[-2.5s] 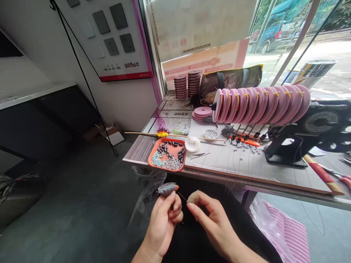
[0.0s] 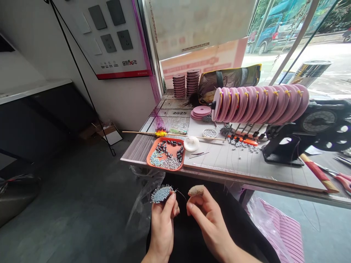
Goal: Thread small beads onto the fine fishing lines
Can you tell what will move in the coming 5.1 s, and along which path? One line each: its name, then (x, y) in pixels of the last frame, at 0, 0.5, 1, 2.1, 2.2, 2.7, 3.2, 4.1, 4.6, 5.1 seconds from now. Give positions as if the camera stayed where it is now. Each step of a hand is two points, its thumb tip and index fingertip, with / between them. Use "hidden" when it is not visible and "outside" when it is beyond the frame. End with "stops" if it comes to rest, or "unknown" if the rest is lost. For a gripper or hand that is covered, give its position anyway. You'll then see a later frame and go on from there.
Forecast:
bundle of lines tipped with blue-grey beads: (162, 194) (168, 200) (166, 200) (164, 192) (166, 192) (169, 194) (165, 194) (139, 187) (157, 198) (152, 199)
fine fishing line strand: (182, 195) (185, 192) hidden (179, 206) hidden hidden hidden (174, 214) (182, 198) hidden
left hand: (175, 193)/(174, 203) (178, 199)/(175, 196) (179, 198)/(175, 194) (177, 193)/(172, 203) (178, 194)/(175, 200) (179, 200)/(178, 203) (179, 195)/(176, 201) (153, 179)/(154, 187) (178, 202)/(176, 199) (176, 204)/(170, 206)
right hand: (189, 201)/(189, 199) (188, 198)/(188, 195) (186, 201)/(184, 194) (184, 207)/(181, 213) (184, 207)/(181, 214) (184, 206)/(182, 213) (190, 199)/(189, 208) (186, 222)/(193, 235) (186, 208)/(184, 213) (181, 217)/(180, 216)

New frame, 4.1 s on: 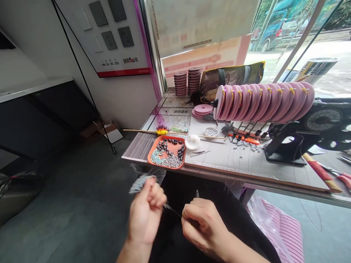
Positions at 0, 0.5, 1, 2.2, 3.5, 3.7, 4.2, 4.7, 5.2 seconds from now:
bundle of lines tipped with blue-grey beads: (140, 184) (158, 195) (153, 197) hidden (151, 208) (144, 200) (158, 191) (159, 191) (159, 195)
fine fishing line strand: (174, 211) (183, 195) hidden hidden hidden hidden hidden hidden (182, 196)
left hand: (154, 177)/(155, 184) (179, 199)/(176, 197) (177, 201)/(171, 203) unknown
right hand: (186, 219)/(194, 232) (187, 205)/(185, 210) (181, 215)/(181, 213) (231, 144)/(220, 143) (185, 224)/(190, 229) (186, 208)/(192, 216) (203, 142)/(202, 147) (198, 164)/(201, 168) (192, 205)/(197, 213)

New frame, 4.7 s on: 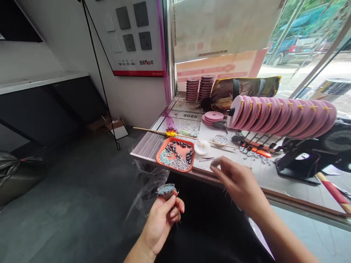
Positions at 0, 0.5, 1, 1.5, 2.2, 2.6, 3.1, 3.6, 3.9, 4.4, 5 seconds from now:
bundle of lines tipped with blue-grey beads: (166, 190) (167, 194) (169, 195) (171, 197) (174, 199) (168, 195) (168, 194) (167, 193) (159, 189) (156, 187) (167, 193)
fine fishing line strand: hidden (189, 199) (190, 198) (192, 201) hidden hidden hidden hidden hidden (182, 210) (183, 208)
left hand: (178, 195)/(178, 195) (181, 196)/(180, 201) (184, 198)/(184, 202) (187, 201)/(187, 202) (186, 203)/(187, 206) (180, 197)/(180, 195) (180, 197)/(181, 195) (178, 195)/(180, 194) (170, 190)/(174, 192) (165, 187)/(160, 197) (178, 194)/(173, 203)
right hand: (208, 168)/(210, 173) (200, 208)/(203, 217) (198, 206)/(201, 214) (197, 206)/(199, 215) (194, 205)/(187, 201) (188, 208)/(187, 215) (188, 205)/(187, 214) (190, 210)/(189, 220) (187, 218)/(185, 227) (190, 215)/(198, 226) (191, 215)/(198, 227)

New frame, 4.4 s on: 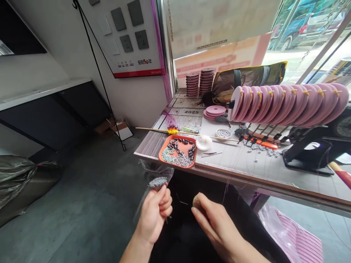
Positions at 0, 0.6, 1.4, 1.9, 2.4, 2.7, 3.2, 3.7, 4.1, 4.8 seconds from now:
bundle of lines tipped with blue-grey beads: (158, 183) (169, 187) (169, 188) (170, 189) (168, 189) (167, 189) (168, 188) (168, 188) (168, 188) (169, 192)
fine fishing line strand: (185, 203) (186, 202) (187, 203) (190, 194) (187, 202) (187, 202) (187, 201) (188, 201) (188, 202) (190, 196)
left hand: (167, 182)/(162, 191) (180, 188)/(176, 197) (178, 190)/(178, 193) (183, 194)/(179, 197) (180, 192)/(175, 196) (179, 192)/(176, 195) (180, 192)/(177, 195) (180, 193)/(177, 195) (179, 192)/(177, 194) (185, 195)/(183, 195)
right hand: (193, 208)/(200, 218) (194, 208)/(201, 219) (193, 207)/(201, 219) (196, 199)/(203, 212) (195, 208)/(204, 219) (194, 208)/(204, 219) (194, 207)/(203, 218) (195, 205)/(205, 217) (195, 209)/(205, 218) (196, 200)/(204, 213)

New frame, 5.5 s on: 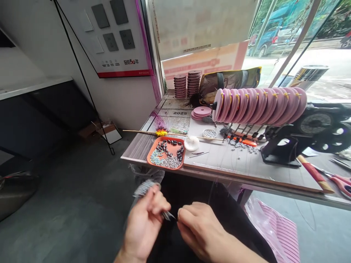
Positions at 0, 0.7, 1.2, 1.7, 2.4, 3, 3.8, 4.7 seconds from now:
bundle of lines tipped with blue-grey beads: (145, 188) (166, 150) (152, 171) (154, 193) (157, 193) (167, 204) (156, 191) (161, 196)
fine fishing line strand: (173, 216) (174, 205) (182, 198) (185, 196) (181, 197) (179, 200) (177, 205) (179, 198)
left hand: (149, 183)/(149, 188) (164, 156)/(165, 157) (170, 172)/(167, 172) (177, 201)/(170, 189) (178, 202)/(172, 190) (180, 207)/(177, 192) (170, 194)/(168, 188) (174, 196)/(168, 209)
right hand: (180, 222)/(186, 235) (180, 206)/(182, 216) (187, 199)/(191, 212) (190, 200)/(189, 208) (189, 201)/(188, 209) (181, 205)/(178, 209) (183, 203)/(183, 213) (189, 201)/(185, 209)

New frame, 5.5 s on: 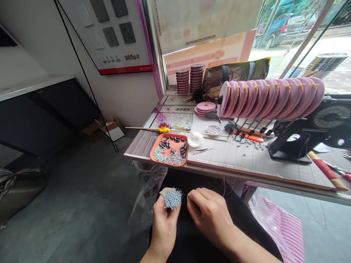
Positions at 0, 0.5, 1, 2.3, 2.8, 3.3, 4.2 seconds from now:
bundle of lines tipped with blue-grey beads: (173, 199) (170, 204) (160, 190) (163, 191) (162, 190) (164, 197) (161, 187)
left hand: (180, 198)/(178, 195) (182, 199)/(178, 195) (169, 187)/(171, 187) (175, 191)/(168, 204) (175, 191)/(169, 203) (180, 198)/(173, 195) (173, 189)/(165, 201)
right hand: (191, 195)/(194, 210) (190, 196)/(187, 201) (185, 206)/(190, 221) (190, 204)/(187, 210) (190, 204)/(186, 211) (191, 200)/(186, 198) (190, 203)/(188, 212)

